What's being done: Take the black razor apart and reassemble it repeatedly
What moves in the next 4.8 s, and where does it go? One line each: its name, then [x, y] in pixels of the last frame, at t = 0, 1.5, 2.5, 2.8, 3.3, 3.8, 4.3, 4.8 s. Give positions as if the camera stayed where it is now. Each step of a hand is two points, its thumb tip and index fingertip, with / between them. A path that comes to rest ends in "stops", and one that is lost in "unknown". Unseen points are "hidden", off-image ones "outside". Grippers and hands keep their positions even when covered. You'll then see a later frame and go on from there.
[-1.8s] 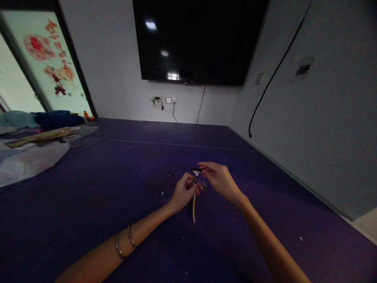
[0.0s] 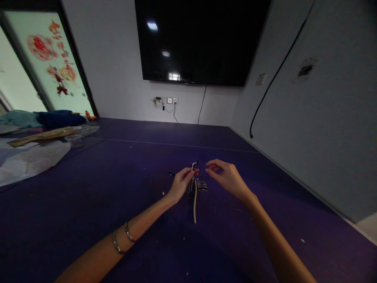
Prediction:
black razor with gray handle: [192, 178] [185, 190] [191, 195] stops
small black razor cartridge: [171, 174] [171, 174] [171, 173] [171, 173] [171, 173] [174, 170] [194, 178] [202, 181]
left hand: [195, 171]/[198, 171] [170, 158]/[176, 160] [170, 175]/[174, 171] [171, 175]/[175, 172] [171, 176]/[175, 173] [173, 175]/[178, 170] [194, 185]/[199, 180] [195, 189]/[200, 180]
right hand: [208, 170]/[205, 167] [188, 193]/[192, 201] [205, 185]/[202, 178] [205, 190]/[200, 180] [205, 190]/[201, 181] [206, 182]/[201, 176] [198, 183]/[196, 184] [209, 179]/[208, 181]

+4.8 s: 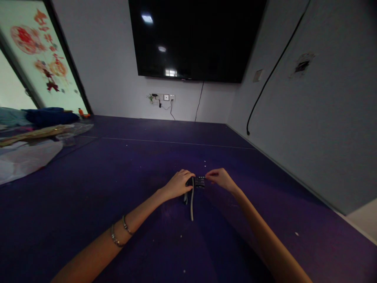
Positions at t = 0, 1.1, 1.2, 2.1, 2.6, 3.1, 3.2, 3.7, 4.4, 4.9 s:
left hand: [192, 187]/[196, 178] [198, 188]/[201, 179] stops
right hand: [206, 176]/[205, 178] [204, 180]/[201, 182] stops

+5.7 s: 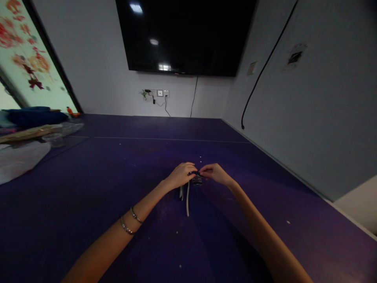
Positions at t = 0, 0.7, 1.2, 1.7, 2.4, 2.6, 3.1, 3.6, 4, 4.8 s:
black razor with gray handle: [181, 190] [181, 190] [181, 190] [181, 190] [181, 190] [181, 190] [181, 190] [181, 190] [181, 189] [180, 181]
left hand: [195, 174]/[198, 172] [193, 173]/[195, 172] [194, 175]/[197, 170] [196, 185]/[199, 176] [196, 184]/[199, 176] [196, 184]/[199, 177] [196, 184]/[199, 178] [197, 185]/[200, 173] [184, 174]/[180, 175] [183, 185]/[179, 187]
right hand: [200, 174]/[199, 174] [202, 173]/[200, 173] [202, 173]/[200, 173] [201, 178]/[199, 178] [201, 179]/[198, 180] [201, 178]/[197, 179] [200, 180]/[196, 180] [204, 174]/[200, 173] [217, 164]/[213, 163] [207, 163]/[204, 160]

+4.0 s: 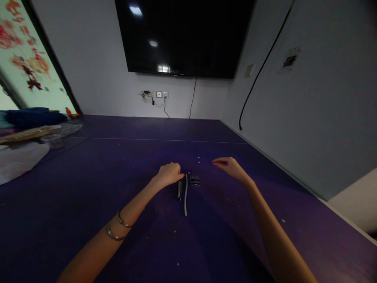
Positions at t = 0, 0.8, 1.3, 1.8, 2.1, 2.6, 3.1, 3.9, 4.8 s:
black razor with gray handle: [179, 188] [179, 181] [184, 174] [202, 169] [240, 177] [253, 188] stops
long slim beige handle: [186, 194] [186, 194] [186, 194] [186, 194] [186, 194] [189, 195] [187, 195] [210, 199] [273, 187]
left hand: [183, 175]/[178, 176] [182, 186]/[177, 187] [186, 179]/[182, 180] [187, 179]/[183, 182] [192, 190]/[185, 193] [189, 190]/[184, 193] [187, 190]/[183, 194] [208, 195]/[204, 196] [197, 184]/[196, 171]
right hand: [215, 164]/[211, 164] [205, 163]/[203, 160] [186, 172]/[187, 169] [202, 167]/[203, 164] [237, 174]/[237, 174] [253, 187]/[254, 189] [253, 187]/[251, 189] [212, 187]/[213, 182] [263, 178]/[261, 177]

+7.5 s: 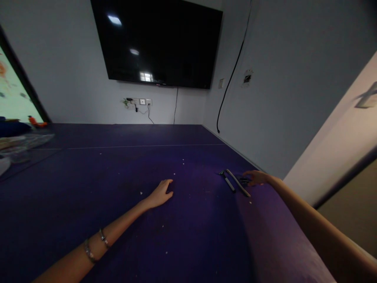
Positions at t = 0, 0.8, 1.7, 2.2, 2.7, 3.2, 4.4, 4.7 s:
left hand: [172, 192]/[174, 182] [171, 191]/[173, 183] [148, 180]/[147, 174] stops
right hand: [250, 185]/[242, 177] [244, 171]/[239, 167] [187, 176]/[188, 172] [188, 177]/[188, 173] [188, 177]/[188, 173] [188, 177]/[188, 173] [206, 164]/[204, 160] [228, 176]/[226, 173]

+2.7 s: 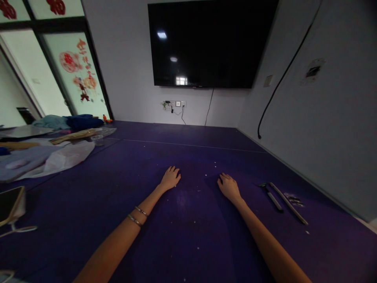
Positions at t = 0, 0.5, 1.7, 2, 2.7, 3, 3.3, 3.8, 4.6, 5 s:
black razor with gray handle: [273, 198] [273, 198] [273, 198] [273, 198] [268, 193] [241, 178] [220, 178] [208, 182] [191, 182] [192, 181]
left hand: [180, 175]/[180, 170] [180, 175]/[180, 170] [180, 174]/[179, 169] [179, 174]/[178, 169] [182, 174]/[181, 170] [210, 182]/[211, 185] [220, 176]/[218, 185] [210, 176]/[206, 184] [195, 178]/[191, 179] [193, 181]/[189, 184]
right hand: [219, 180]/[220, 176] [219, 180]/[220, 176] [243, 170]/[240, 165] [271, 190]/[269, 185] [272, 198]/[270, 198] [244, 184]/[242, 186] [224, 185]/[221, 184] [216, 190]/[216, 190] [287, 202]/[290, 206] [286, 202]/[294, 209]

